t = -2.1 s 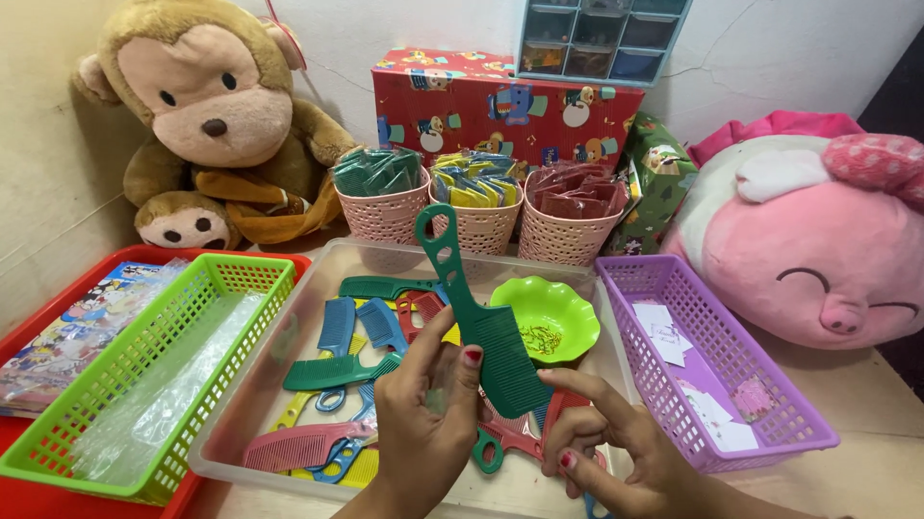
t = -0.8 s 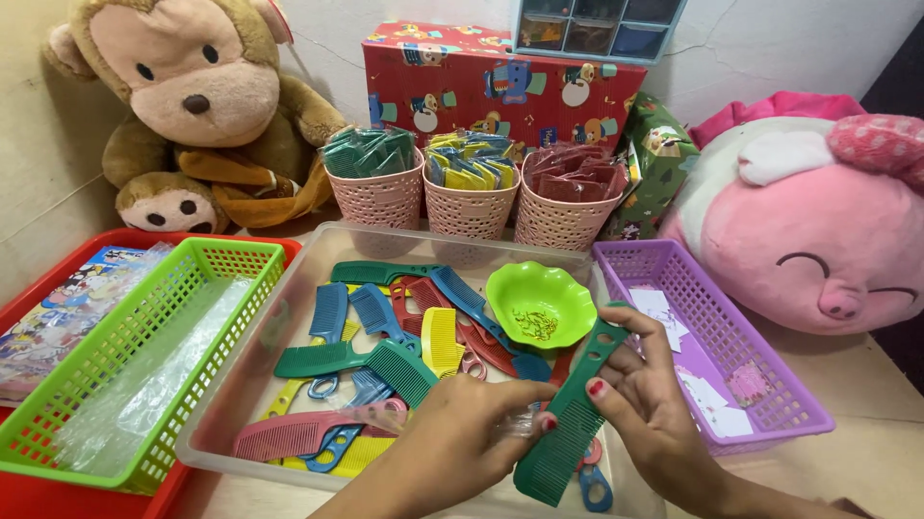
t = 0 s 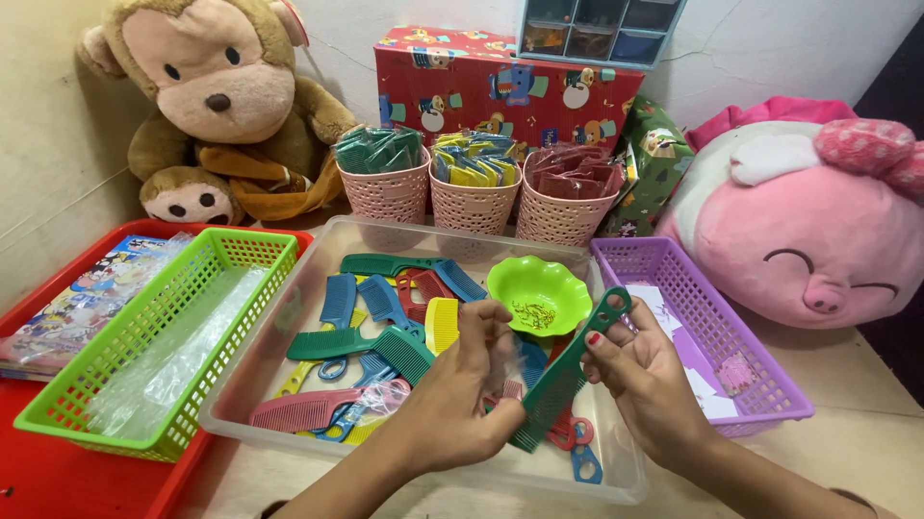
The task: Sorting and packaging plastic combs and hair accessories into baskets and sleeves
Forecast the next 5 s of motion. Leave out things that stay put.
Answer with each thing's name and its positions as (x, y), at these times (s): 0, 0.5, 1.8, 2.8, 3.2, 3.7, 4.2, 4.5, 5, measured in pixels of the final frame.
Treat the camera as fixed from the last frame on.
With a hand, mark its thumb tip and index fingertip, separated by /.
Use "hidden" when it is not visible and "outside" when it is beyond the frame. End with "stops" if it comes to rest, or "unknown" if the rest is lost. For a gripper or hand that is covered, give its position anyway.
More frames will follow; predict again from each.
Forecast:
dark green comb: (566, 372) (644, 307) (620, 329) (552, 344) (547, 341) (551, 354) stops
clear plastic sleeve: (504, 375) (501, 375) (513, 385) (506, 378) (510, 368) (525, 372) stops
small printed paper card: hidden hidden hidden hidden hidden (639, 297) (646, 283) (653, 273) (656, 252)
left hand: (509, 401)/(509, 331) (505, 399)/(506, 350) (522, 391)/(534, 384) (522, 382)/(528, 367) (516, 386)/(516, 363) (520, 393)/(521, 371) stops
right hand: (590, 338)/(604, 312) (702, 299)/(705, 283) (660, 308)/(681, 303) (648, 286)/(616, 273) (654, 361)/(622, 312) (655, 346)/(627, 306) (645, 299)/(636, 261) (652, 289)/(646, 250) (657, 274)/(650, 232)

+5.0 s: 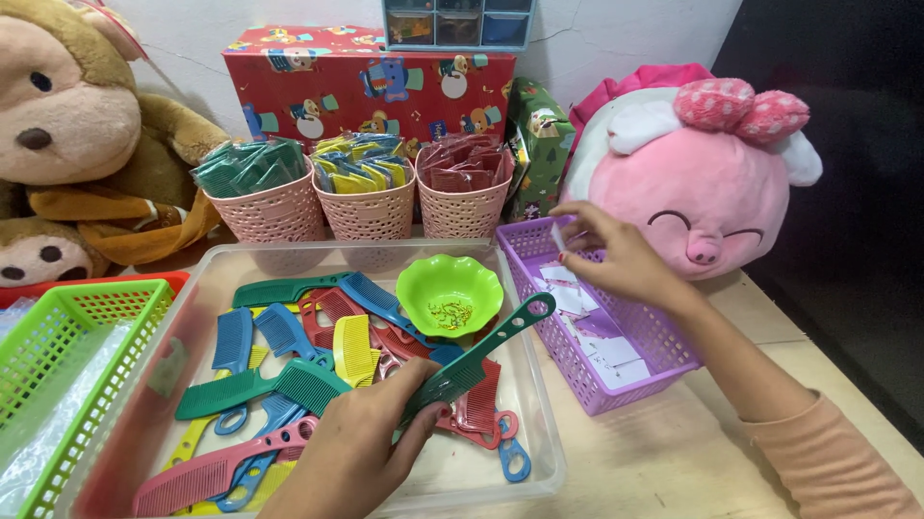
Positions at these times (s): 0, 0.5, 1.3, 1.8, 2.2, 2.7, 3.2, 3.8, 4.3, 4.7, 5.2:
dark green comb: (469, 363) (404, 334) (425, 382) (431, 363) (438, 363) (435, 339) (425, 337) (433, 349) (432, 397) (448, 374) (398, 351)
clear plastic sleeve: (445, 392) (398, 380) (421, 395) (422, 391) (430, 388) (422, 387) (418, 388) (424, 396) (433, 409) (452, 385) (399, 358)
small printed paper card: (559, 236) (527, 297) (454, 356) (450, 364) (463, 359) (423, 380) (417, 383) (425, 397) (429, 430) (442, 420) (403, 429)
left hand: (441, 411)/(438, 389) (412, 367)/(410, 364) (438, 411)/(433, 364) (438, 406)/(417, 372) (443, 405)/(424, 367) (434, 399)/(415, 354) (429, 393)/(410, 344) (446, 406)/(422, 340) (460, 414)/(440, 351) (432, 399)/(447, 383) (385, 358)/(394, 342)
right hand: (562, 258)/(549, 218) (525, 331)/(529, 266) (452, 379)/(463, 358) (473, 360)/(462, 359) (477, 358)/(487, 336) (455, 395)/(425, 347) (454, 401)/(425, 365) (485, 370)/(514, 275) (459, 420)/(447, 387) (513, 328)/(520, 321) (407, 354)/(405, 348)

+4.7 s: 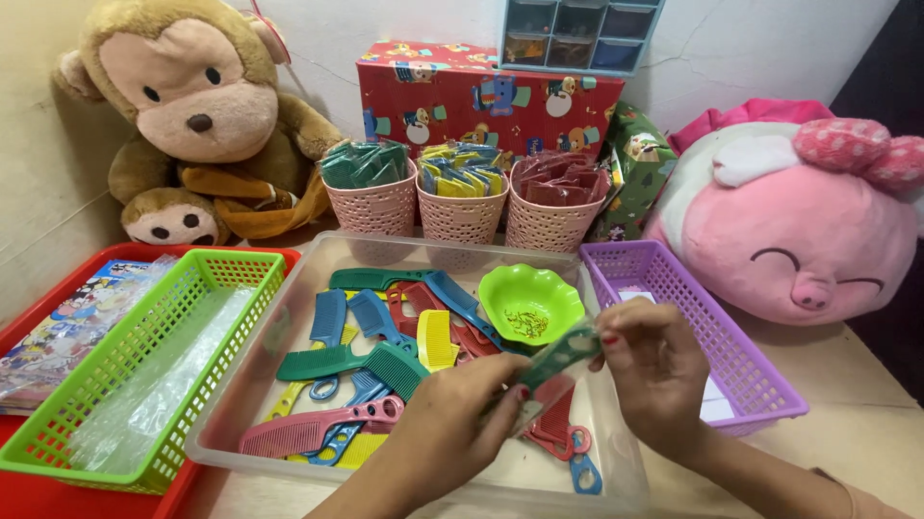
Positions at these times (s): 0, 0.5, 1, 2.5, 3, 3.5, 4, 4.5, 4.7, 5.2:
dark green comb: (537, 372) (497, 341) (498, 364) (458, 402) (486, 395) (477, 372) (463, 385) (433, 385) (421, 384) (392, 383)
clear plastic sleeve: (540, 383) (496, 349) (501, 357) (522, 388) (533, 380) (513, 371) (499, 388) (478, 366) hidden hidden
small printed paper card: (525, 415) (492, 415) (496, 401) hidden hidden hidden hidden hidden hidden hidden
left hand: (520, 393)/(534, 380) (487, 345)/(494, 332) (496, 356)/(503, 339) (520, 390)/(512, 388) (528, 399)/(521, 382) (502, 371)/(513, 333) (484, 364)/(503, 350) (454, 378)/(476, 375) (473, 364)/(467, 388) (488, 396)/(475, 432)
right hand: (607, 337)/(615, 332) (503, 346)/(501, 340) (518, 351)/(519, 353) (518, 391)/(522, 372) (527, 380)/(527, 369) (529, 389)/(514, 361) (514, 391)/(499, 359) (482, 418)/(454, 398) (486, 389)/(468, 371) (499, 417)/(477, 387)

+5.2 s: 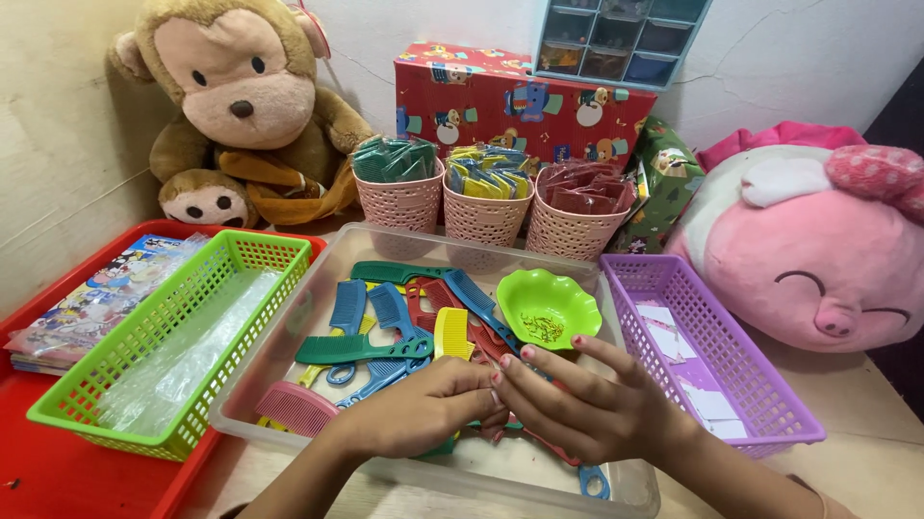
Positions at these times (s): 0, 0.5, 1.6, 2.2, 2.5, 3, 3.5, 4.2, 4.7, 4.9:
dark green comb: (415, 374) (388, 371) (449, 381) (456, 383) (460, 383) (467, 384) (438, 365) (442, 357) (453, 395) (464, 410)
clear plastic sleeve: hidden hidden hidden (527, 378) (546, 378) (530, 355) (461, 350) (457, 341) (457, 382) (465, 403)
gold twist tie: hidden hidden hidden hidden hidden hidden hidden (538, 300) (510, 306) (488, 337)
left hand: (507, 395)/(492, 430) (514, 362)/(503, 366) (488, 381)/(485, 409) (523, 377)/(511, 381) (512, 379)/(543, 381) (514, 368)/(536, 362) (479, 340)/(502, 335) (467, 325)/(481, 312) (476, 325)/(487, 320) (480, 333)/(495, 324)
right hand: (520, 416)/(498, 384) (531, 360)/(528, 367) (515, 400)/(502, 375) (524, 371)/(557, 394) (538, 368)/(560, 395) (556, 327)/(550, 316) (550, 315)/(542, 317) (550, 300)/(545, 309) (518, 303)/(509, 308) (498, 343)/(490, 345)

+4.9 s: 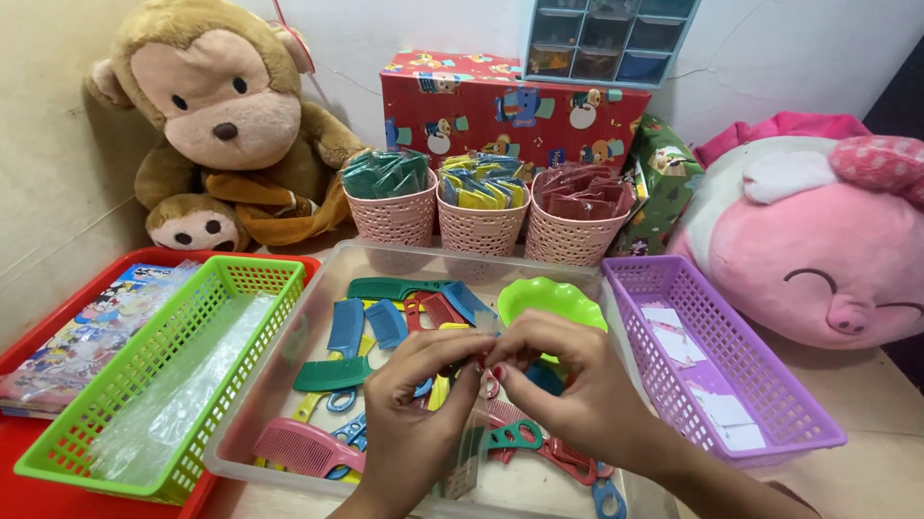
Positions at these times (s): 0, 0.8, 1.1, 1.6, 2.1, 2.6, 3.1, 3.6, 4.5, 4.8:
dark green comb: (466, 440) (466, 442) (462, 444) (460, 421) (458, 400) (456, 381) (453, 380) (456, 387) (459, 389) (457, 394)
clear plastic sleeve: (466, 432) (469, 436) (465, 438) (513, 382) (498, 369) (465, 377) (462, 377) (464, 385) (483, 384) (479, 391)
gold twist tie: (488, 360) (491, 362) (484, 362) (495, 361) (492, 347) (480, 343) (485, 349) (490, 369) (473, 376) (473, 372)
left hand: (479, 357)/(494, 347) (485, 364)/(497, 358) (484, 365)/(443, 329) (489, 388)/(491, 388) (489, 371)/(486, 358) (490, 363)/(479, 333) (489, 363)/(443, 356) (500, 379)/(460, 370) (500, 380)/(473, 380) (504, 390)/(499, 376)
right hand: (498, 367)/(490, 369) (496, 364)/(495, 363) (491, 367)/(492, 370) (519, 344)/(497, 367) (498, 354)/(485, 354) (500, 362)/(490, 352) (501, 352)/(496, 361) (515, 377)/(497, 391) (507, 388)/(505, 377) (510, 391)/(514, 388)

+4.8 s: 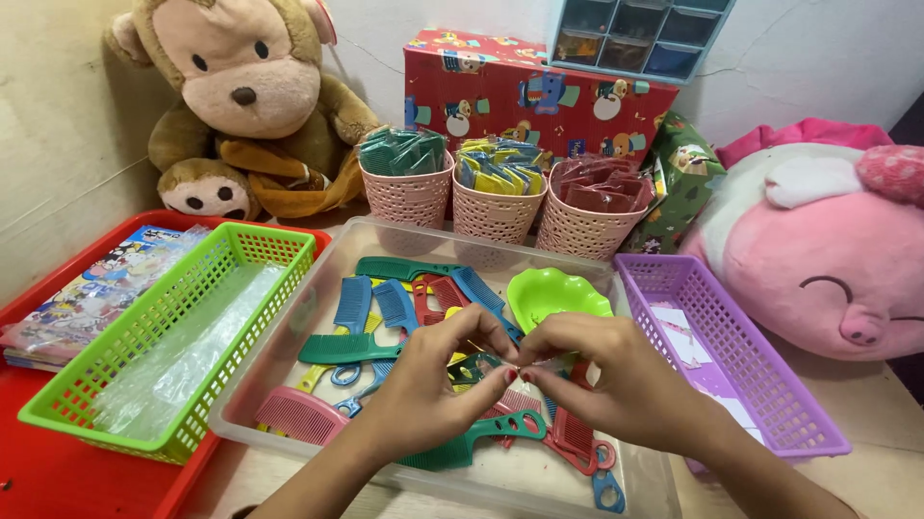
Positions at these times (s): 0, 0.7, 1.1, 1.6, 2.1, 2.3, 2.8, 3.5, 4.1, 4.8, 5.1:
dark green comb: (465, 372) (470, 378) (474, 382) (469, 377) (469, 376) (468, 375) (467, 375) (468, 378) (468, 390) (359, 396) (364, 395)
clear plastic sleeve: (488, 371) (492, 375) (480, 381) (476, 375) (476, 374) (476, 374) (476, 373) (477, 378) (478, 386) (523, 357) (514, 364)
gold twist tie: (482, 352) (510, 366) hidden hidden hidden hidden hidden (510, 385) (509, 378) (507, 358) (514, 361)
left hand: (513, 371)/(509, 357) (511, 378)/(510, 376) (511, 381)/(515, 377) (504, 367)/(503, 365) (517, 365)/(505, 377) (520, 371)/(508, 370) (515, 366)/(513, 359) (512, 391)/(514, 395) (516, 386)/(516, 381) (495, 361)/(493, 367) (509, 357)/(494, 382)
right hand: (519, 373)/(523, 371) (520, 382)/(517, 373) (516, 387)/(519, 380) (511, 362)/(511, 356) (519, 354)/(519, 366) (516, 358)/(510, 361) (531, 353)/(514, 358) (539, 383)/(519, 410) (526, 389)/(521, 383) (518, 364)/(520, 365) (519, 362)/(516, 373)

